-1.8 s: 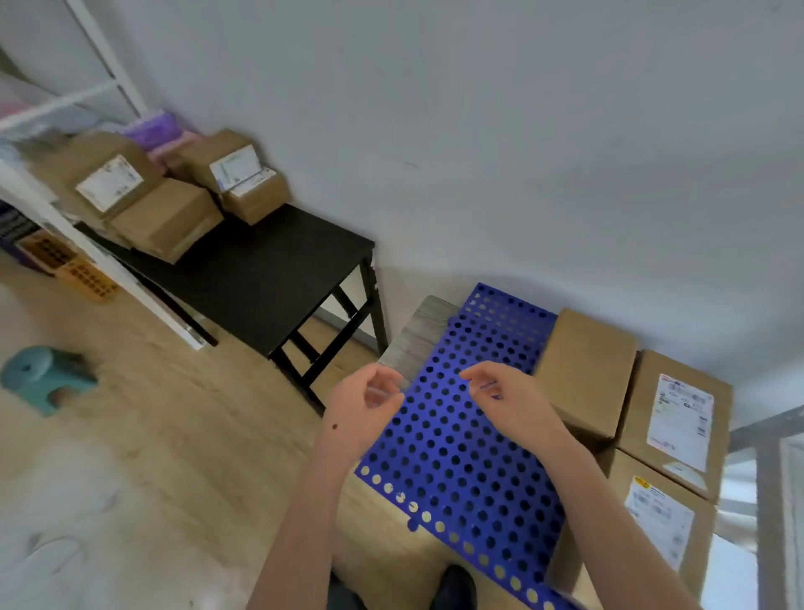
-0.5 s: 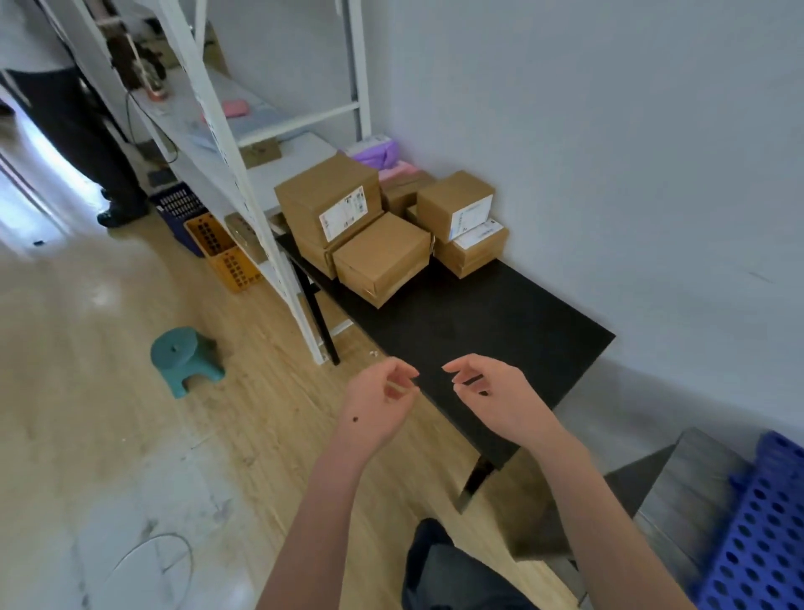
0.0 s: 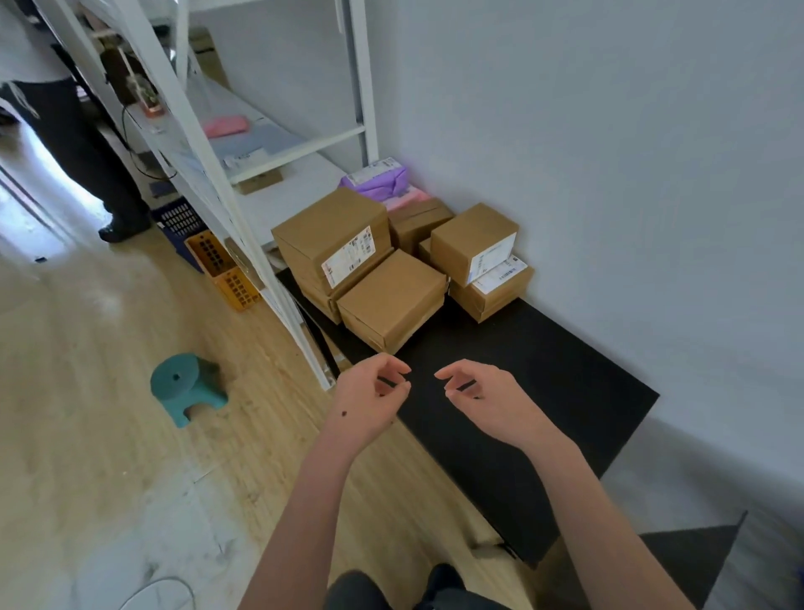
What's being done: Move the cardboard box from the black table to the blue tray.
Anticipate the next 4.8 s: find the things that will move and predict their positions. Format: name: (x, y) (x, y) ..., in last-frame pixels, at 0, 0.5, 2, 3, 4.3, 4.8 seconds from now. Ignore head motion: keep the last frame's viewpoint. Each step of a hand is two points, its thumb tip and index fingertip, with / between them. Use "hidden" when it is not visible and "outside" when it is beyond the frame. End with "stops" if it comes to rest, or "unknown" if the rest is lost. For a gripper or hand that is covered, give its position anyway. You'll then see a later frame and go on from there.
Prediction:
plain cardboard box: (392, 301) (392, 301) (402, 322) (426, 248) (540, 381) (661, 566)
left hand: (408, 379)/(412, 367) (360, 299)/(367, 288) (370, 340)/(360, 309) (366, 272)/(370, 232) (438, 346)/(483, 324) (521, 513)/(579, 472)
right hand: (447, 389)/(435, 373) (398, 321)/(389, 307) (381, 341)/(422, 338) (417, 265)/(448, 256) (492, 427)/(543, 429) outside

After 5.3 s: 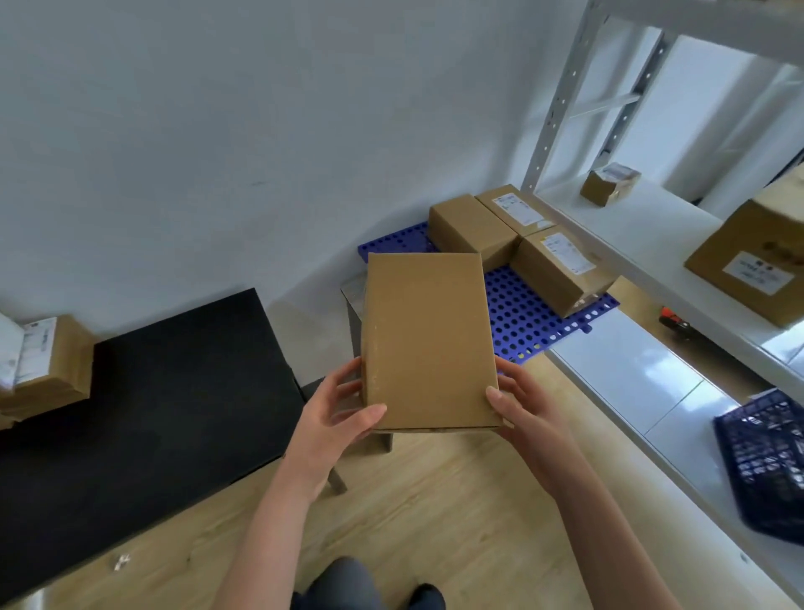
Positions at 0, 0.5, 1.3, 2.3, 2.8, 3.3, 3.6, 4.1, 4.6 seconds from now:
plain cardboard box: (428, 341) (495, 326) (520, 248) (514, 290) (499, 306) (501, 302) (509, 297) (512, 291) (504, 288)
left hand: (387, 411)/(369, 358) (480, 364)/(455, 329) (527, 257)/(499, 244) (535, 298)/(521, 298) (515, 309)/(493, 311) (523, 312)/(490, 306) (529, 306)/(497, 301) (534, 295)/(502, 295) (531, 294)/(517, 292)
right hand: (484, 394)/(479, 359) (562, 360)/(550, 337) (588, 247)/(573, 239) (584, 293)/(560, 269) (559, 312)/(540, 290) (565, 272)/(554, 248) (573, 277)/(565, 258) (572, 278)/(563, 258) (569, 266)/(560, 258)

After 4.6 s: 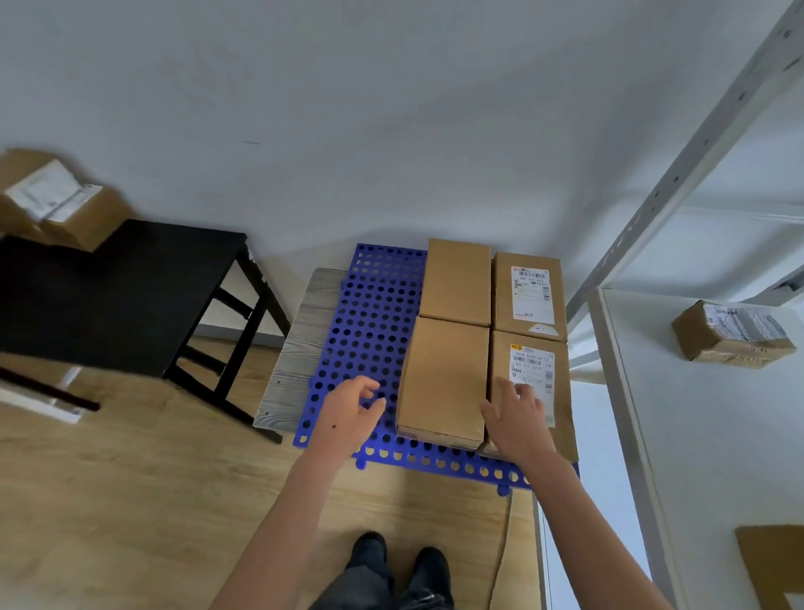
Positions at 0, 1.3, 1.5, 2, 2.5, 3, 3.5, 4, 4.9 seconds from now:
left hand: (383, 396)/(379, 383) outside outside outside outside outside outside outside outside
right hand: (484, 399)/(497, 382) (15, 362)/(19, 353) outside/(3, 329) outside outside outside outside outside outside

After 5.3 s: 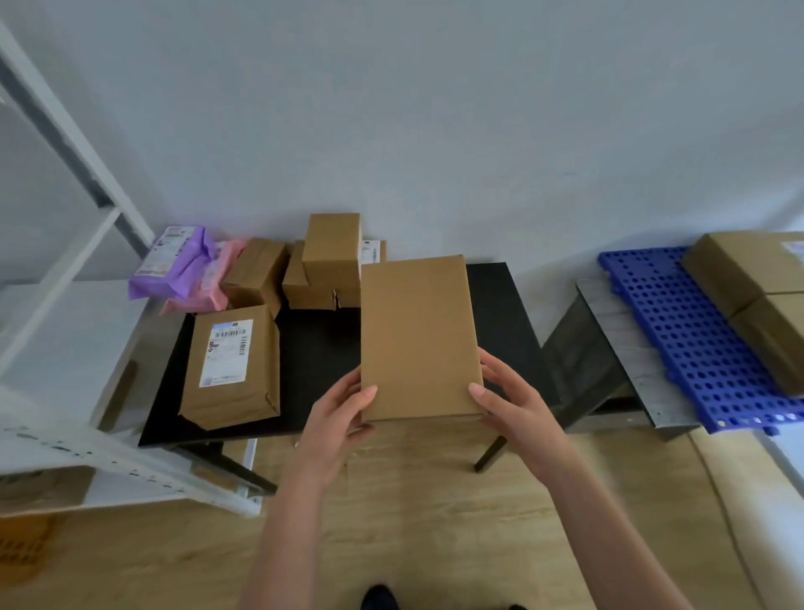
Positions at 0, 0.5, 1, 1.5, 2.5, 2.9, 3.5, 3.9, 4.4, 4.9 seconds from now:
cardboard box with side label: (418, 338) (590, 357) (702, 391) (720, 325) (730, 266) (714, 257) (674, 276) (677, 278) (684, 280) (687, 278)
left hand: (374, 390)/(375, 367) (562, 404)/(556, 381) (689, 435)/(682, 420) (702, 350)/(687, 332) (746, 281)/(727, 261) (756, 270)/(725, 248) (708, 289)/(673, 268) (706, 289)/(674, 273) (720, 287)/(674, 269) (721, 284)/(683, 262)
right hand: (464, 388)/(466, 347) (701, 421)/(670, 373) outside outside outside (793, 264)/(778, 246) (738, 281)/(728, 267) (748, 271)/(738, 259) (777, 285)/(763, 262) (777, 288)/(765, 267)

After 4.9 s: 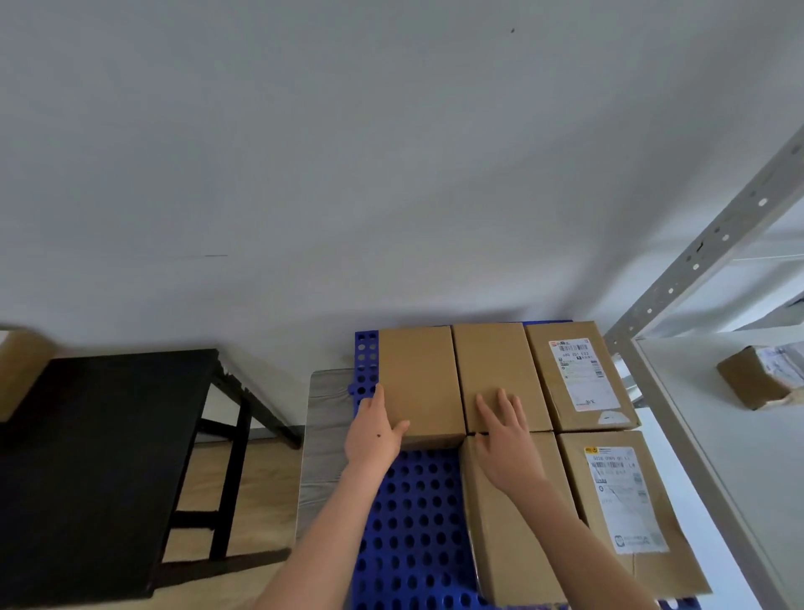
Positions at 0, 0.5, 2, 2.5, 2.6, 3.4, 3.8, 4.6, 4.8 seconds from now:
left hand: (408, 417)/(375, 378) (374, 467)/(370, 452) outside outside outside outside outside outside outside
right hand: (477, 429)/(481, 390) (496, 424)/(483, 402) outside outside outside outside outside outside outside

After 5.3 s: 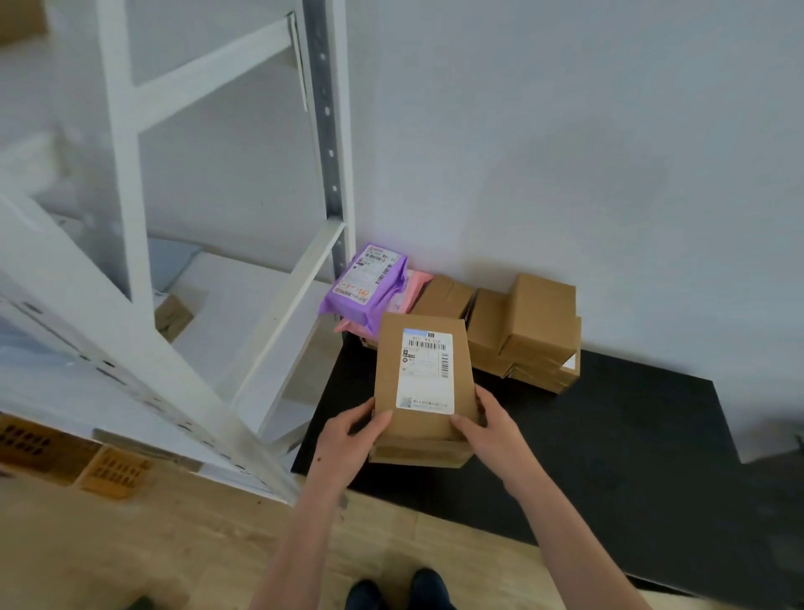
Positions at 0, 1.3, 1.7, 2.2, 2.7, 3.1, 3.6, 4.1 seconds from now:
cardboard box with top label: (425, 384) (620, 403) outside outside outside outside outside outside
left hand: (392, 409)/(376, 391) (564, 475)/(558, 404) outside outside outside outside outside outside
right hand: (451, 413)/(471, 376) (732, 544)/(695, 455) outside outside outside outside outside outside

